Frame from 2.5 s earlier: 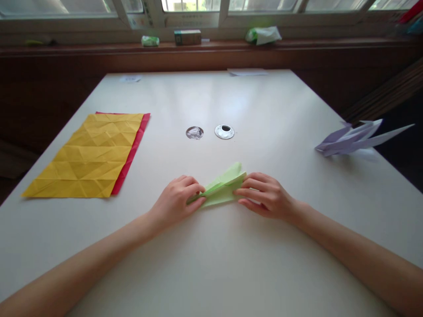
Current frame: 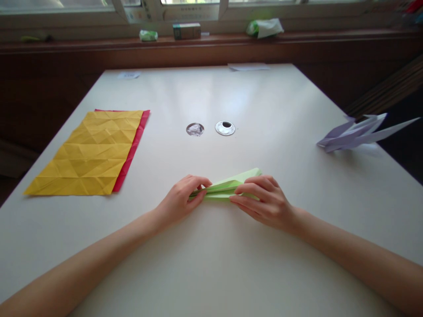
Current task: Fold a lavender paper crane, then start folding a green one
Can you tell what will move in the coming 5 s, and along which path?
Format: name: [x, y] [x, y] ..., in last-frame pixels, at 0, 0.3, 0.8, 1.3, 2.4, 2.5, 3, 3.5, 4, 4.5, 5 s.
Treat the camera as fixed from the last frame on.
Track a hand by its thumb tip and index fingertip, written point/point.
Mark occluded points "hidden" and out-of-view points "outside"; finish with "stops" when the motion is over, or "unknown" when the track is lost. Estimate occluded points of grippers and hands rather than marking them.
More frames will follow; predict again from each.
left hand: [203, 191]/[211, 189] [206, 194]/[220, 191] [209, 197]/[212, 193] [209, 195]/[214, 193] [214, 203]/[219, 188] [214, 204]/[217, 189] [215, 202]/[216, 198] [215, 200]/[219, 189] [213, 205]/[217, 195] [208, 201]/[218, 205] [205, 207]/[211, 205]
right hand: [237, 197]/[235, 200] [235, 201]/[232, 202] [235, 198]/[226, 196] [233, 196]/[222, 188] [230, 193]/[222, 187] [230, 192]/[221, 182] [232, 193]/[224, 189] [231, 194]/[225, 187] [233, 201]/[229, 198] [232, 202]/[226, 200] [228, 205]/[228, 202]

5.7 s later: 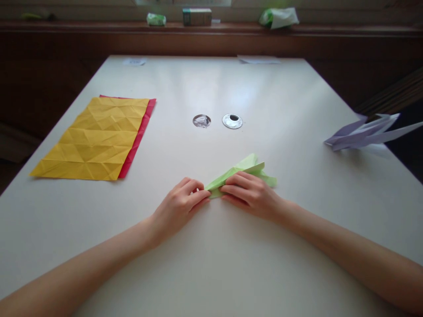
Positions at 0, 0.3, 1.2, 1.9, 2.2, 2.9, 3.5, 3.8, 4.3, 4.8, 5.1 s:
light green origami paper: [229, 176] [231, 180] [223, 187] [221, 186] [221, 187] [223, 185] [222, 183] [222, 181] [217, 184] stops
left hand: [206, 199]/[211, 197] [205, 198]/[210, 201] [205, 194]/[213, 191] [205, 196]/[213, 195] [204, 195]/[213, 196] [198, 191]/[207, 191] [199, 191]/[209, 192] [199, 191]/[210, 192] [196, 190]/[210, 189] [197, 189]/[207, 189] [197, 188]/[204, 188]
right hand: [226, 196]/[223, 195] [230, 195]/[231, 198] [230, 190]/[225, 190] [231, 190]/[224, 195] [232, 188]/[224, 194] [232, 185]/[224, 188] [231, 188]/[222, 190] [227, 190]/[221, 190] [225, 187]/[223, 190] stops

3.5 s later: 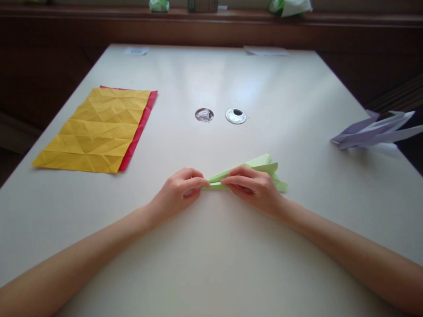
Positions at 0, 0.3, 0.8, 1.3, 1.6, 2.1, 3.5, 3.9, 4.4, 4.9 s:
right hand: [232, 184]/[223, 185] [228, 185]/[222, 185] [226, 182]/[223, 186] [225, 180]/[224, 184] stops

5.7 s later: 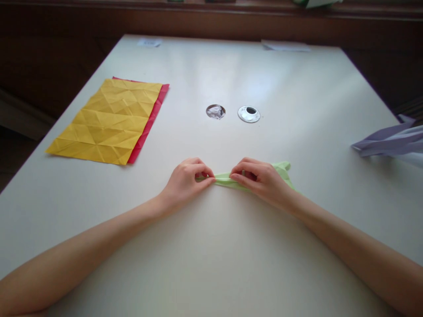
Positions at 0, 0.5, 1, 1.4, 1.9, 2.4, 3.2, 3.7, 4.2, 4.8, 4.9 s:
light green origami paper: [227, 180] [226, 180] [229, 182] [230, 181] [231, 182] [231, 184] [244, 182] [248, 183] [235, 180] stops
left hand: [213, 178]/[214, 181] [214, 178]/[215, 180] [224, 178]/[224, 181] [225, 178]/[225, 181] [227, 178]/[226, 181] [227, 178]/[228, 180] [228, 178]/[229, 182] [236, 177]/[234, 181] [224, 179]/[221, 182] [203, 177]/[201, 181] [200, 177]/[199, 180]
right hand: [234, 176]/[234, 181] [233, 178]/[234, 181] [233, 178]/[234, 183] [236, 179]/[237, 182] [235, 178]/[236, 183] [235, 179]/[235, 182] [247, 167]/[241, 176] [246, 172]/[242, 176] [243, 179]/[245, 182] stops

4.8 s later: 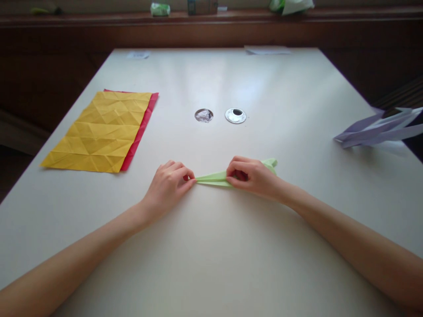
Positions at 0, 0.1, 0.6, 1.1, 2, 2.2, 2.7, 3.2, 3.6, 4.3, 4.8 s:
left hand: [193, 179]/[192, 182] [191, 179]/[190, 182] [196, 179]/[196, 180] [205, 188]/[211, 187] [204, 185]/[208, 185] [204, 184]/[207, 185] [203, 182]/[206, 185] [200, 181]/[206, 182] [202, 183]/[207, 184] [204, 188]/[216, 183] [202, 188]/[215, 183]

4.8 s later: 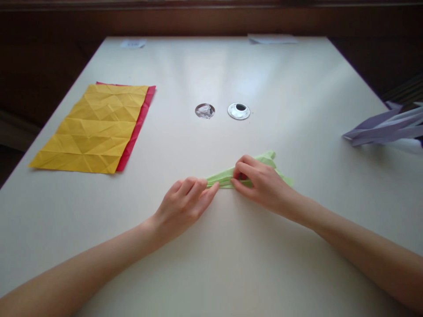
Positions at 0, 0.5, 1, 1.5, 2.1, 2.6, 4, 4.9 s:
left hand: [204, 191]/[218, 186] [206, 201]/[214, 187] [196, 195]/[204, 190] [197, 186]/[195, 187] [195, 186]/[194, 187] [196, 191]/[203, 190] [192, 197]/[209, 190] [193, 194]/[205, 187]

